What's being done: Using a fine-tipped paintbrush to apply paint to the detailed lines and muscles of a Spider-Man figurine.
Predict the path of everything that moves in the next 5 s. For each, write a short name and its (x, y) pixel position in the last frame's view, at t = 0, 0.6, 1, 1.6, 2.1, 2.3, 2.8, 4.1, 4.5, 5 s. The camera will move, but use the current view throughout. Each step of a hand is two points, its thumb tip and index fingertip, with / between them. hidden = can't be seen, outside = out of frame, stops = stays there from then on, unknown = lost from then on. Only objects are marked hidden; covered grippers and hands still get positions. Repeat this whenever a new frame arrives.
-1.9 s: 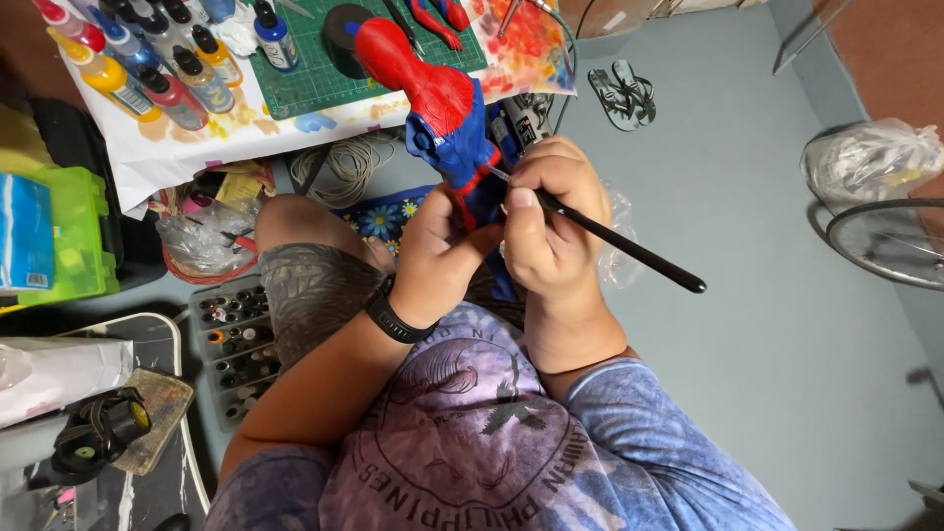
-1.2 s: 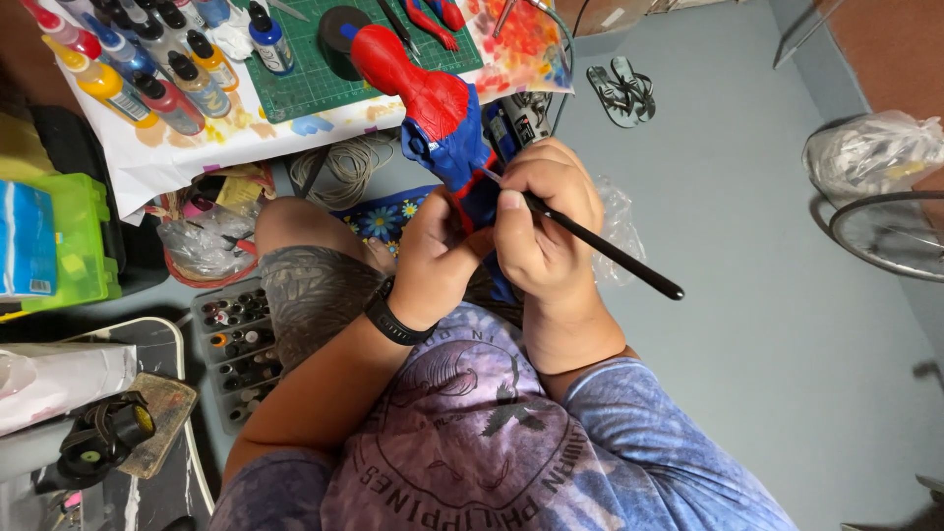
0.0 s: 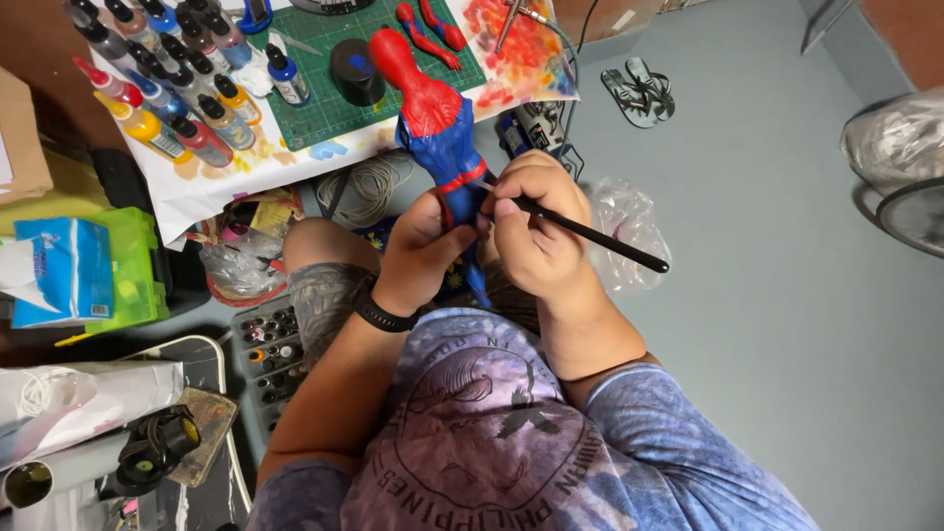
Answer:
red and blue Spider-Man figurine: (459, 177) (464, 180) (466, 181) (468, 183) (468, 184) (468, 184) (468, 183) (464, 175) (384, 150) (302, 151)
black fine-tipped paintbrush: (572, 226) (552, 223) (557, 223) (565, 222) (569, 223) (566, 221) (570, 219) (597, 211) (613, 209) (563, 216)
left hand: (473, 225)/(476, 205) (477, 221)/(475, 211) (483, 224)/(478, 215) (484, 224)/(478, 216) (485, 226)/(481, 220) (484, 226)/(481, 219) (482, 227)/(479, 219) (472, 219)/(471, 206) (410, 196)/(411, 185) (337, 199)/(325, 177)
right hand: (502, 193)/(500, 196) (491, 187)/(488, 190) (496, 190)/(493, 192) (500, 189)/(497, 189) (504, 194)/(500, 195) (499, 191)/(497, 191) (500, 192)/(499, 196) (535, 183)/(532, 182) (564, 184)/(568, 185) (534, 211)/(533, 208)

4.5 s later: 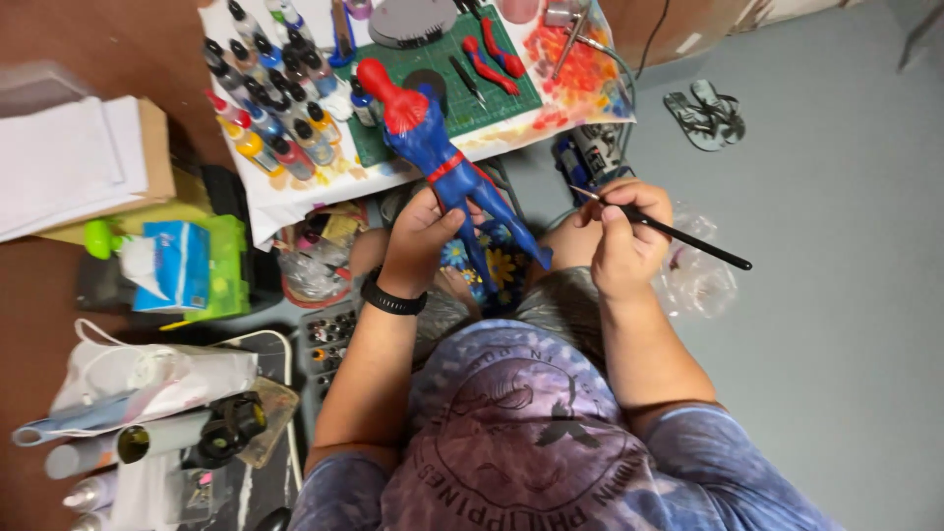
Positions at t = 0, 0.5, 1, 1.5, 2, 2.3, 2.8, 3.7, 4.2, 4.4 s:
red and blue Spider-Man figurine: (444, 168) (373, 168) (285, 197) (273, 210) (281, 209) (284, 209) (260, 197) (245, 186) (246, 189) (230, 178)
black fine-tipped paintbrush: (659, 227) (615, 236) (603, 231) (604, 231) (604, 230) (605, 230) (606, 230) (608, 226) (532, 133) (476, 82)
left hand: (464, 210)/(466, 200) (400, 211)/(391, 191) (319, 241)/(316, 219) (304, 254)/(307, 230) (310, 252)/(306, 230) (315, 252)/(306, 233) (287, 238)/(260, 220) (281, 235)/(234, 210) (286, 235)/(240, 211) (275, 234)/(254, 210)
right hand: (611, 202)/(615, 203) (585, 230)/(584, 227) (575, 228)/(574, 224) (576, 228)/(575, 225) (577, 228)/(576, 224) (577, 228)/(577, 224) (578, 228)/(578, 224) (580, 226)/(582, 221) (496, 129)/(493, 131) (451, 89)/(449, 84)

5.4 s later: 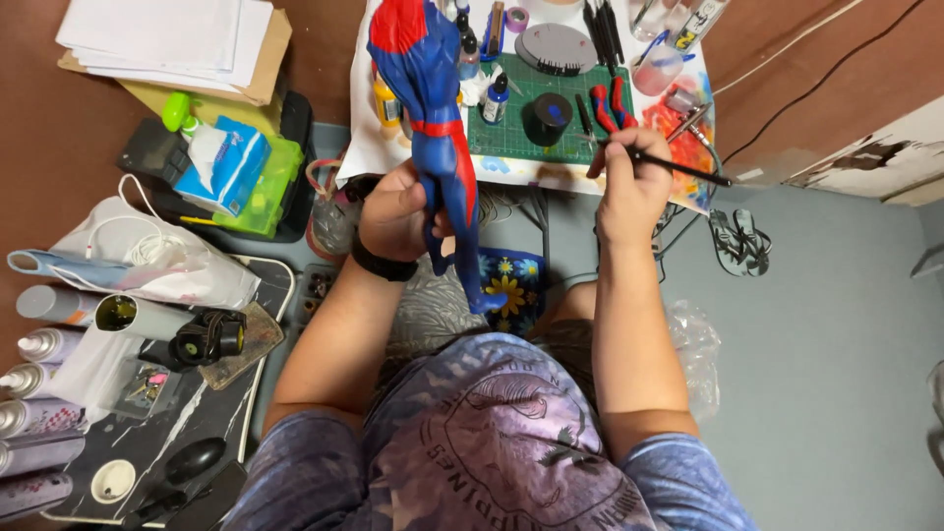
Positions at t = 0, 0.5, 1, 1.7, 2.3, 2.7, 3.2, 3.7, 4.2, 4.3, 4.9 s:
red and blue Spider-Man figurine: (438, 130) (447, 172) (528, 234) (555, 268) stops
black fine-tipped paintbrush: (653, 161) (711, 260) (702, 333) (699, 348) (690, 346) stops
left hand: (424, 194)/(450, 173) (513, 213)/(521, 177) (595, 248)/(581, 212) (586, 247)/(599, 222) (582, 247)/(595, 223) (584, 248)/(592, 223) stops
right hand: (614, 143)/(617, 137) (667, 236)/(682, 227) (639, 305)/(647, 300) (637, 319)/(642, 315) (625, 318)/(629, 314) (630, 311)/(634, 308) (629, 308)/(632, 305) stops

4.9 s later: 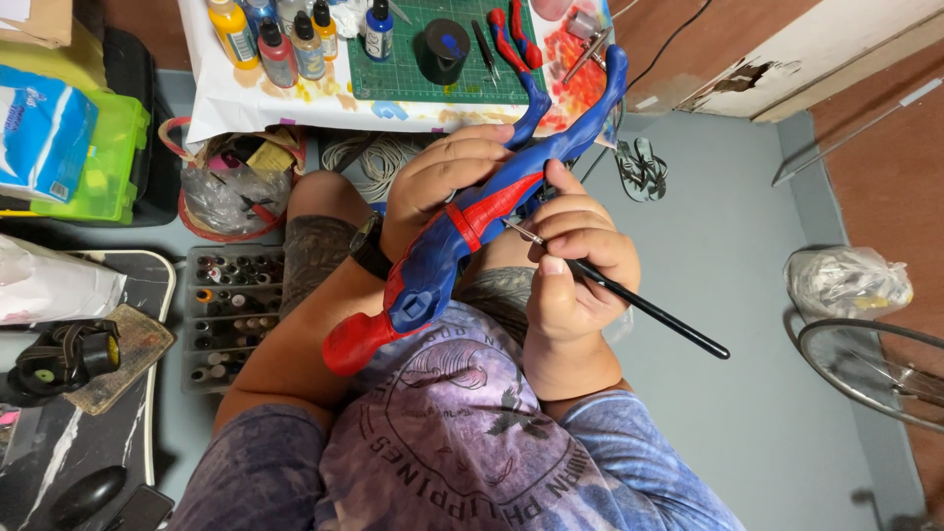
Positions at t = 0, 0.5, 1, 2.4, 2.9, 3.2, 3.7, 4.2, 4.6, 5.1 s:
right hand: (549, 257)/(552, 252) (551, 256)/(553, 253) (556, 258)/(559, 253) (553, 252)/(554, 249) (559, 257)/(562, 253) (549, 259)/(552, 254) (551, 253)/(553, 250) (548, 258)/(551, 254) (560, 255)/(564, 250) (566, 251)/(571, 245)

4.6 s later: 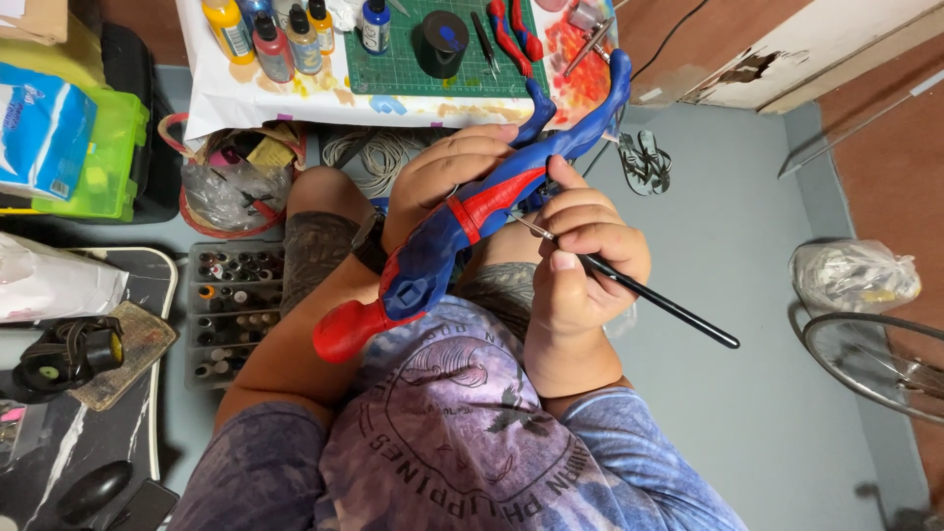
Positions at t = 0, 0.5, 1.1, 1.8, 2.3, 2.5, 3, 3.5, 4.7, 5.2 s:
red and blue Spider-Man figurine: (463, 218) (462, 219) (461, 218) (463, 219) (462, 219) (462, 219) (461, 218) (462, 219) (464, 225) (463, 240)
black fine-tipped paintbrush: (625, 282) (630, 277) (625, 276) (626, 276) (630, 274) (627, 274) (626, 272) (625, 274) (667, 266) (692, 246)
left hand: (503, 200)/(508, 164) (504, 199)/(509, 163) (501, 194)/(510, 161) (510, 204)/(509, 166) (503, 198)/(507, 167) (506, 200)/(509, 165) (512, 208)/(509, 168) (512, 202)/(509, 166) (500, 196)/(502, 166) (468, 177)/(481, 173)
right hand: (559, 251)/(563, 245) (565, 246)/(570, 240) (559, 245)/(563, 240) (563, 243)/(567, 238) (565, 245)/(571, 241) (561, 246)/(567, 243) (563, 244)/(567, 239) (564, 243)/(566, 239) (619, 240)/(624, 233) (660, 225)/(664, 220)

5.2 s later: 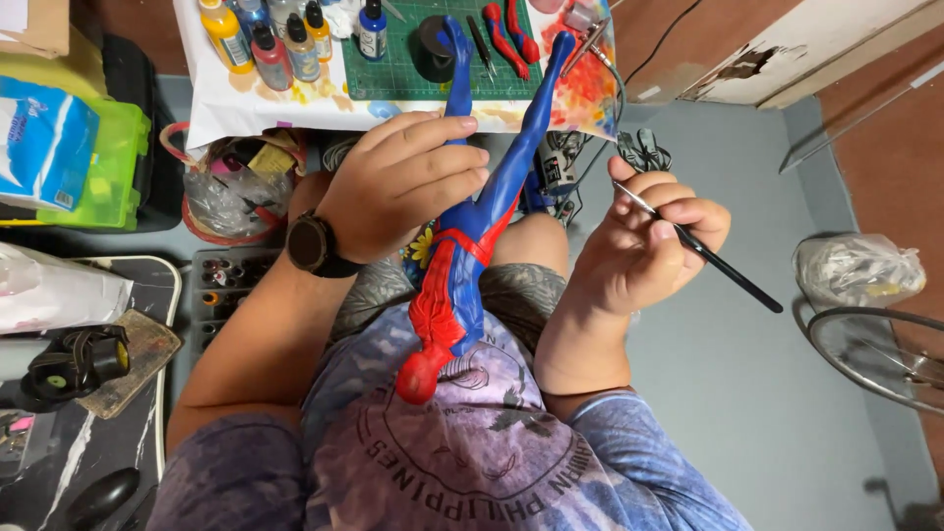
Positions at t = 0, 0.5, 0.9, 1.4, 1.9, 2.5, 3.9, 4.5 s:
red and blue Spider-Man figurine: (466, 243) (436, 231) (340, 198) (362, 118) (340, 57) (372, 55) (487, 154) (488, 153)
black fine-tipped paintbrush: (695, 245) (679, 200) (520, 34) (513, 19) (521, 23) (599, 85) (604, 289) (594, 284)
left hand: (471, 181)/(483, 176) (423, 176)/(450, 165) (318, 185)/(305, 153) (305, 178)/(302, 134) (379, 131)/(348, 129) (412, 163)/(398, 135) (474, 247)/(481, 187) (476, 249)/(480, 191)
right hand: (662, 225)/(666, 219) (654, 184)/(649, 168) (489, 38)/(485, 33) (482, 27)/(479, 21) (491, 28)/(489, 26) (547, 64)/(555, 60) (535, 244)/(534, 236) (527, 237)/(530, 229)

